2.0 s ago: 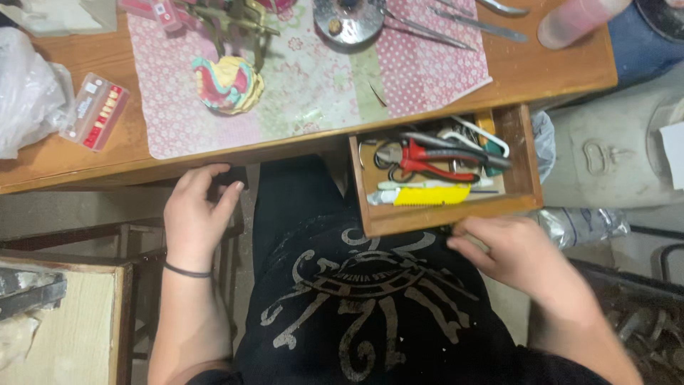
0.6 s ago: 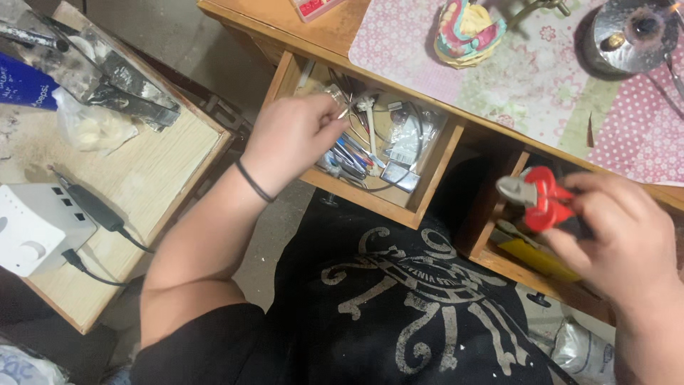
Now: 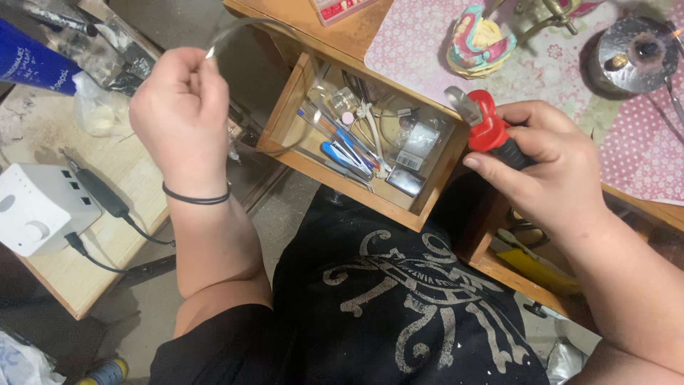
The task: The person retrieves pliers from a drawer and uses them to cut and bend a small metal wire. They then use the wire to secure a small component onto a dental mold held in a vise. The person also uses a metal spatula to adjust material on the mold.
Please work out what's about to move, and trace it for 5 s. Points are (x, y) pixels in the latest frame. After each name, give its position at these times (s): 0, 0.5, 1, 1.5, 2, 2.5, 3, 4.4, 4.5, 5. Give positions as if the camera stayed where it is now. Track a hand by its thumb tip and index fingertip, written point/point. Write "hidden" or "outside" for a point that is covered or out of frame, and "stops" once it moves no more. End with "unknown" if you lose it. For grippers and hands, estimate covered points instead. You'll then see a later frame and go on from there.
red and black cutting pliers: (486, 123) (498, 136) (508, 137) (479, 163) (467, 127) (505, 128) (499, 118) (509, 120) (506, 123) (516, 118)
coil of metal wire: (260, 88) (412, 127) (414, 146) (444, 143) (440, 236) (424, 159) (421, 144) (433, 155) (434, 159) (430, 161)
left hand: (205, 65)/(209, 70) (389, 69)/(393, 77) (407, 89)/(408, 97) (424, 150)/(428, 155) (416, 212)/(416, 219) (374, 123)/(401, 104) (396, 110)/(403, 101) (418, 129)/(430, 113) (438, 143)/(432, 136) (414, 152)/(419, 115)
right hand: (468, 159)/(481, 146) (479, 148)/(494, 134) (471, 166)/(489, 149) (451, 192)/(464, 176) (448, 181)/(446, 159) (473, 160)/(469, 146) (472, 159)/(462, 147) (467, 154)/(477, 145) (465, 155)/(475, 148) (468, 152)/(476, 151)

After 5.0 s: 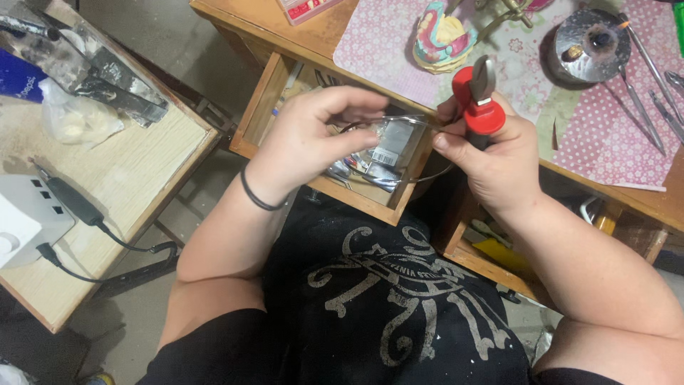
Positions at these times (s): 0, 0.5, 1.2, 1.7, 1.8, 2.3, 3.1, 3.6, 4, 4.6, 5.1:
red and black cutting pliers: (480, 105) (476, 104) (411, 140) (409, 141) (409, 141) (408, 141) (409, 151) (398, 178) (433, 202) (556, 213) (546, 184)
coil of metal wire: (398, 149) (380, 138) (335, 100) (326, 97) (325, 96) (325, 95) (341, 93) (360, 99) (348, 128) (374, 133) (393, 129)
wooden drawer with hand tools: (513, 240) (513, 240) (513, 240) (513, 240) (513, 240) (513, 240) (513, 240) (513, 240) (513, 240) (513, 240) (589, 216)
left hand: (381, 140)/(384, 103) (361, 114)/(373, 135) (358, 148)/(376, 104) (363, 153)/(388, 114) (362, 154)/(388, 114) (362, 149)/(389, 114) (358, 152)/(389, 127) (402, 184)/(407, 187) (362, 178)/(357, 188) (388, 198)/(375, 196) (379, 166)/(371, 167)
right hand: (435, 139)/(443, 138) (441, 129)/(443, 112) (440, 184)/(403, 161) (439, 182)/(405, 166) (439, 181)/(405, 167) (438, 181)/(402, 167) (431, 176)/(419, 132) (417, 174)/(413, 156) (459, 217)/(447, 188) (548, 256)/(583, 222) (534, 240)/(619, 219)

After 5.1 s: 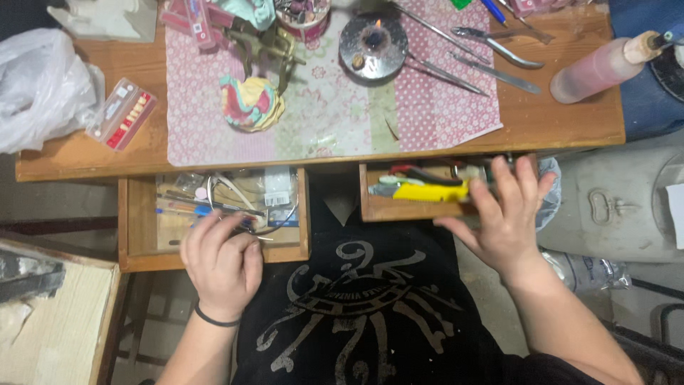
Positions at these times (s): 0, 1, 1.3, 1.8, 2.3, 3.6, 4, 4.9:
short piece of wire: (260, 238) (232, 155) (220, 121) (257, 132) (274, 134) (272, 137) (286, 133) (290, 146)
steel bending pliers: (489, 40) (443, 73) (420, 89) (299, 96) (328, 96) (314, 147) (324, 145) (326, 152)
left hand: (254, 241)/(253, 242) (206, 152)/(218, 156) (215, 126)/(222, 126) (230, 127)/(242, 122) (271, 145)/(259, 119) (257, 138)/(250, 134) (272, 142)/(265, 126) (273, 145)/(268, 140)

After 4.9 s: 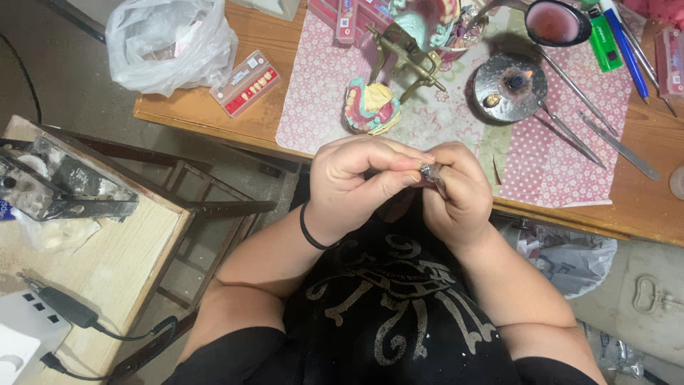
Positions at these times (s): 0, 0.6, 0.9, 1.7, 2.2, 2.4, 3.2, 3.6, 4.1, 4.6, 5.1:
short piece of wire: (421, 171) (420, 182) (417, 173) (426, 171) (409, 159) (408, 160) (408, 161) (410, 160) (411, 159) (410, 185) (408, 183)
steel bending pliers: (434, 178) (435, 189) (434, 178) (464, 181) (432, 176) (429, 177) (428, 176) (430, 176) (430, 175) (428, 200) (433, 196)
left hand: (423, 175)/(418, 168) (422, 186)/(418, 179) (414, 180)/(415, 170) (421, 174)/(420, 164) (406, 166)/(403, 165) (405, 165)/(403, 166) (404, 162)/(404, 171) (406, 163)/(404, 170) (407, 166)/(410, 150) (409, 189)/(406, 181) (406, 189)/(408, 183)
right hand: (427, 163)/(419, 177) (417, 183)/(419, 207) (415, 180)/(416, 189) (426, 168)/(435, 164) (433, 219)/(403, 184) (431, 221)/(400, 186) (439, 210)/(409, 191) (443, 205)/(413, 192) (443, 195)/(417, 196) (438, 223)/(419, 236) (453, 218)/(430, 226)

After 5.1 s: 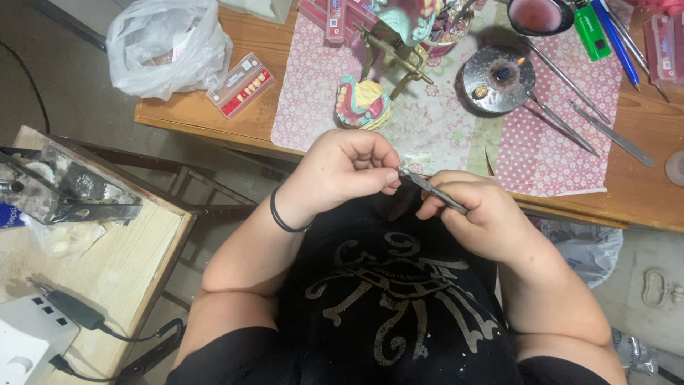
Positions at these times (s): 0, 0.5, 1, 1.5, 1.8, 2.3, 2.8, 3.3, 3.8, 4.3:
short piece of wire: (399, 172) (400, 172) (416, 161) (418, 165) (409, 125) (377, 129) (380, 129) (368, 119) (357, 112) (357, 107)
steel bending pliers: (425, 186) (432, 184) (536, 148) stops
left hand: (397, 178)/(399, 173) (396, 177)/(398, 176) (408, 158)/(407, 158) (414, 161)/(416, 157) (367, 132)/(364, 120) (375, 131)/(374, 122) (370, 127)/(366, 119) (359, 128)/(347, 111) (353, 119)/(345, 111) (352, 115)/(346, 107)
right hand: (445, 207)/(423, 215) (463, 202)/(450, 211) (537, 158)/(559, 165) (417, 169)/(423, 154) (415, 128)/(418, 123) (379, 128)/(390, 119) (393, 119)/(389, 118) (376, 120)/(377, 117) (364, 112)/(364, 109) (366, 106)/(361, 95)

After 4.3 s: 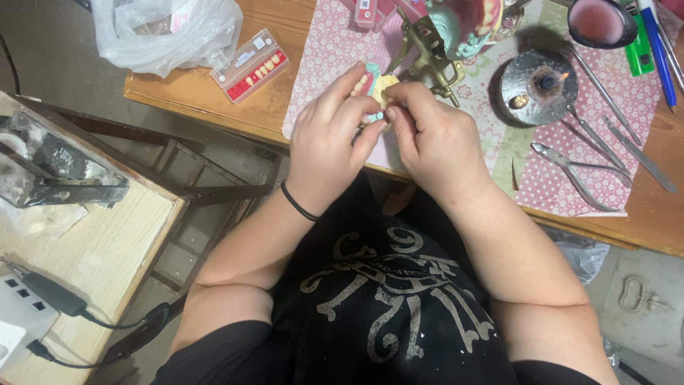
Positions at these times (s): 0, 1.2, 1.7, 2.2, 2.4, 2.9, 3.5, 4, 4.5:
short piece of wire: (386, 111) (386, 116) (385, 121) (395, 118) (413, 138) (460, 191) hidden hidden (494, 161)
steel bending pliers: (565, 165) (565, 165) (565, 165) (565, 165) (565, 165) (565, 165) (569, 164) (679, 190) (524, 172)
left hand: (380, 120)/(374, 111) (379, 119)/(376, 109) (380, 121)/(371, 113) (383, 125)/(371, 111) (402, 143)/(391, 118) (454, 206)/(453, 199) (486, 177)/(479, 177) (495, 168)/(486, 172) (492, 169)/(484, 173)
right hand: (396, 111)/(392, 98) (398, 119)/(387, 104) (395, 125)/(392, 117) (404, 121)/(408, 114) (439, 134)/(442, 128) (479, 197)/(486, 200) (589, 191)/(601, 192) (655, 221)/(632, 205) (558, 189)/(538, 180)

